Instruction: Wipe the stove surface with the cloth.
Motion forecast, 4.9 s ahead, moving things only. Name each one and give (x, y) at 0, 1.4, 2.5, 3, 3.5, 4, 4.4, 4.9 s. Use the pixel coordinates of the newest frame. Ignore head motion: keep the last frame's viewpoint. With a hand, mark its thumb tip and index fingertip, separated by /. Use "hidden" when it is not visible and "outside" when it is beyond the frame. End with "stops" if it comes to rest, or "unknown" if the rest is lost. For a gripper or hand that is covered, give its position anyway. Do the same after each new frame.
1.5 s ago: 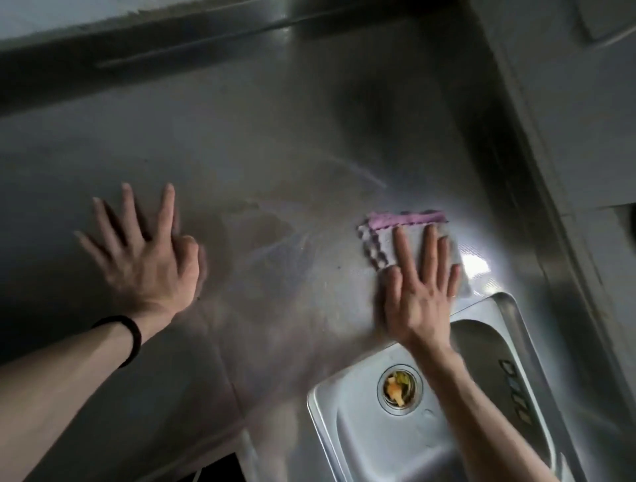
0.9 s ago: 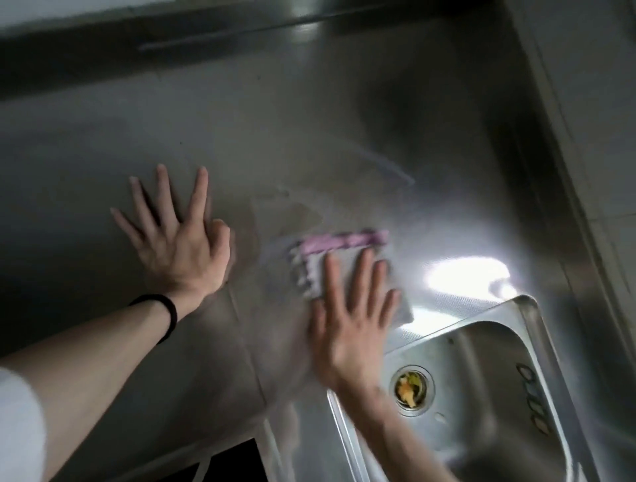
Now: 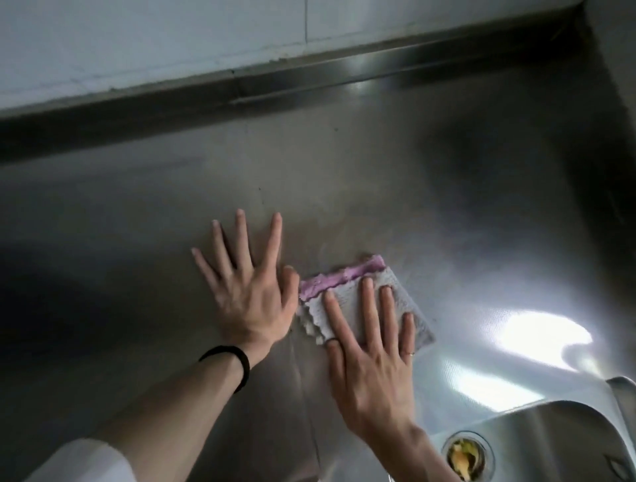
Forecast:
gray and pink cloth: (364, 308) (370, 139) (510, 265) (508, 220) (555, 156) (419, 178) (533, 97) (383, 148)
left hand: (283, 269)/(272, 218) (284, 272)/(269, 221) (376, 252)/(372, 202) (373, 252)/(369, 201) (373, 251)/(366, 202) (372, 257)/(358, 213) (375, 255)/(370, 200) (367, 255)/(341, 219)
right hand: (332, 345)/(335, 298) (343, 151)/(348, 119) (478, 274)/(496, 238) (479, 236)/(493, 201) (526, 157)/(544, 130) (397, 209)/(391, 171) (509, 94)/(528, 69) (357, 169)/(357, 137)

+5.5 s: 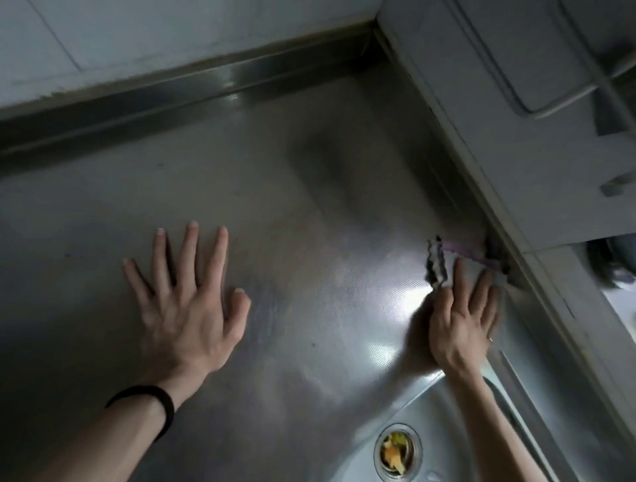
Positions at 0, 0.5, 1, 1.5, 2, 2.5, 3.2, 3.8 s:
gray and pink cloth: (467, 278) (334, 305) (427, 273) outside outside outside outside outside
left hand: (234, 290)/(214, 233) (231, 290)/(214, 232) (239, 293)/(217, 233) (192, 458)/(232, 393) (200, 458)/(234, 400) (203, 463)/(238, 403) outside outside
right hand: (450, 288)/(465, 263) (314, 337)/(323, 291) (402, 280)/(420, 249) outside/(205, 468) outside outside/(257, 474) outside outside

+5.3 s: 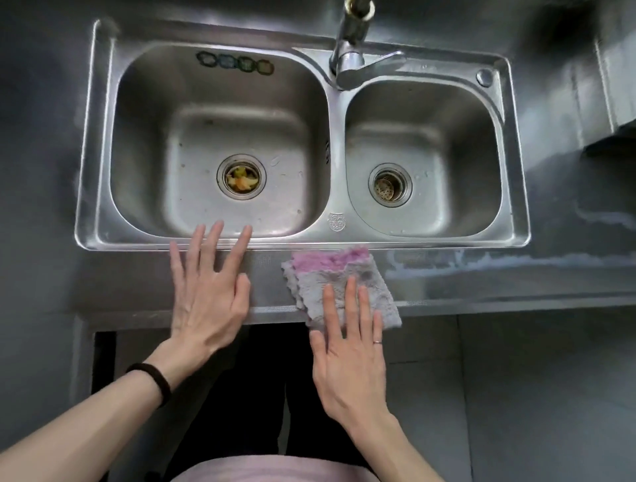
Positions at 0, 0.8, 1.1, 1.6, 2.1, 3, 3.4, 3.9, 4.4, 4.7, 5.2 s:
gray and pink cloth: (340, 288) (420, 274) (503, 272) (394, 286) (533, 282) (545, 270) (605, 279) (527, 281) (586, 270) (563, 194) (527, 271)
left hand: (241, 275)/(242, 227) (315, 273)/(322, 232) (314, 273)/(320, 234) (317, 273)/(320, 234) (446, 272)/(439, 235) (461, 265)/(453, 236) (460, 264)/(453, 236) (463, 266)/(454, 237) (461, 266)/(451, 237) (457, 270)/(450, 240) (463, 268)/(451, 240)
right hand: (320, 330)/(334, 286) (402, 280)/(427, 244) (491, 273)/(513, 244) (373, 304)/(390, 260) (519, 285)/(549, 261) (522, 271)/(550, 245) (590, 291)/(608, 261) (503, 291)/(528, 258) (566, 273)/(594, 247) (545, 195)/(567, 167) (504, 283)/(522, 250)

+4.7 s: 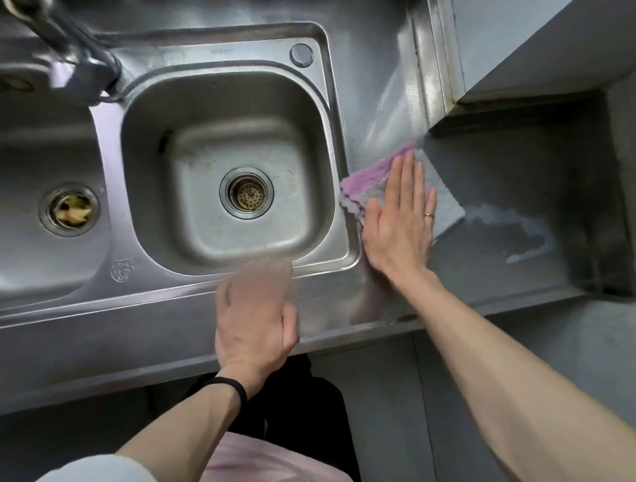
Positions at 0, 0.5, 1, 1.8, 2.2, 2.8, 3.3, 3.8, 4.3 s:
gray and pink cloth: (400, 197) (357, 297) (479, 299) (515, 178) (518, 221) (496, 182) (499, 213) (390, 257) (381, 208)
left hand: (280, 304)/(279, 266) (283, 302)/(280, 265) (312, 295)/(301, 259) (380, 259)/(346, 223) (380, 259)/(346, 221) (382, 260)/(346, 222) (384, 263)/(347, 222) (291, 282)/(276, 262) (290, 283)/(278, 269)
right hand: (377, 201)/(405, 161) (330, 314)/(352, 272) (460, 322)/(469, 280) (503, 187)/(521, 146) (503, 231)/(527, 194) (488, 186)/(514, 153) (492, 224)/(503, 183) (372, 279)/(376, 230) (359, 221)/(379, 177)

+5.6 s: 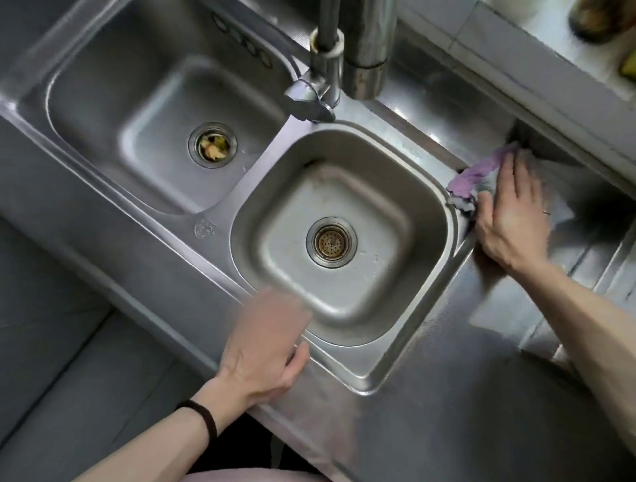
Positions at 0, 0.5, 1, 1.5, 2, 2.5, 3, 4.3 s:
gray and pink cloth: (497, 184) (439, 116) (438, 105) (454, 269) (311, 390) (217, 331) (153, 251) (268, 144)
left hand: (300, 344)/(302, 320) (245, 237)/(227, 180) (244, 236)/(228, 183) (246, 235)/(228, 185) (245, 233)/(226, 184) (141, 225)/(157, 192) (121, 214)/(138, 200) (128, 216)/(143, 201)
right hand: (487, 191)/(513, 157) (401, 135)/(412, 100) (405, 130)/(418, 93) (441, 283)/(462, 246) (285, 401)/(309, 357) (186, 351)/(215, 306) (119, 266)/(143, 220) (249, 173)/(275, 130)

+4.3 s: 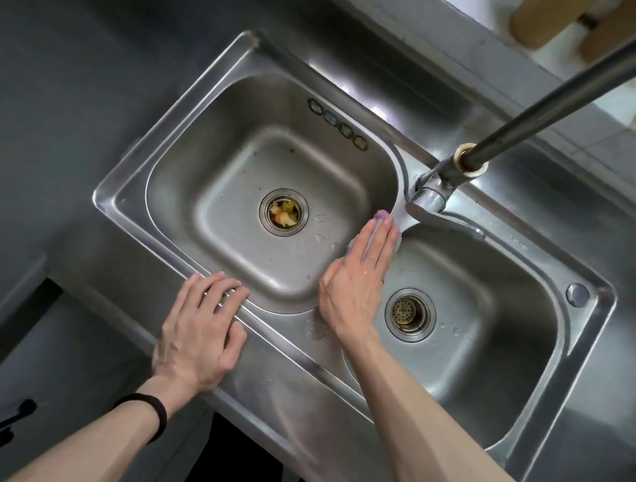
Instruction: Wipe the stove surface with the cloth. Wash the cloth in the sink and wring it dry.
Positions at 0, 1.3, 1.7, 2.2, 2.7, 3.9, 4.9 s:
gray and pink cloth: (373, 237) (347, 356) (346, 355) (347, 354) (347, 354) (471, 337) (470, 322)
chrome faucet lever handle: (442, 217) (460, 224) (441, 214) (437, 210) (439, 206) (437, 219) (437, 219)
left hand: (236, 321)/(240, 295) (463, 244)/(479, 212) (471, 232)/(454, 237) (455, 237)/(443, 241) (457, 236)/(445, 241) (465, 305)/(466, 312) (468, 332)/(458, 327)
right hand: (350, 263)/(381, 223) (356, 364)/(364, 383) (357, 364)/(362, 382) (358, 364)/(363, 381) (357, 364)/(361, 378) (494, 335)/(472, 322) (486, 322)/(482, 333)

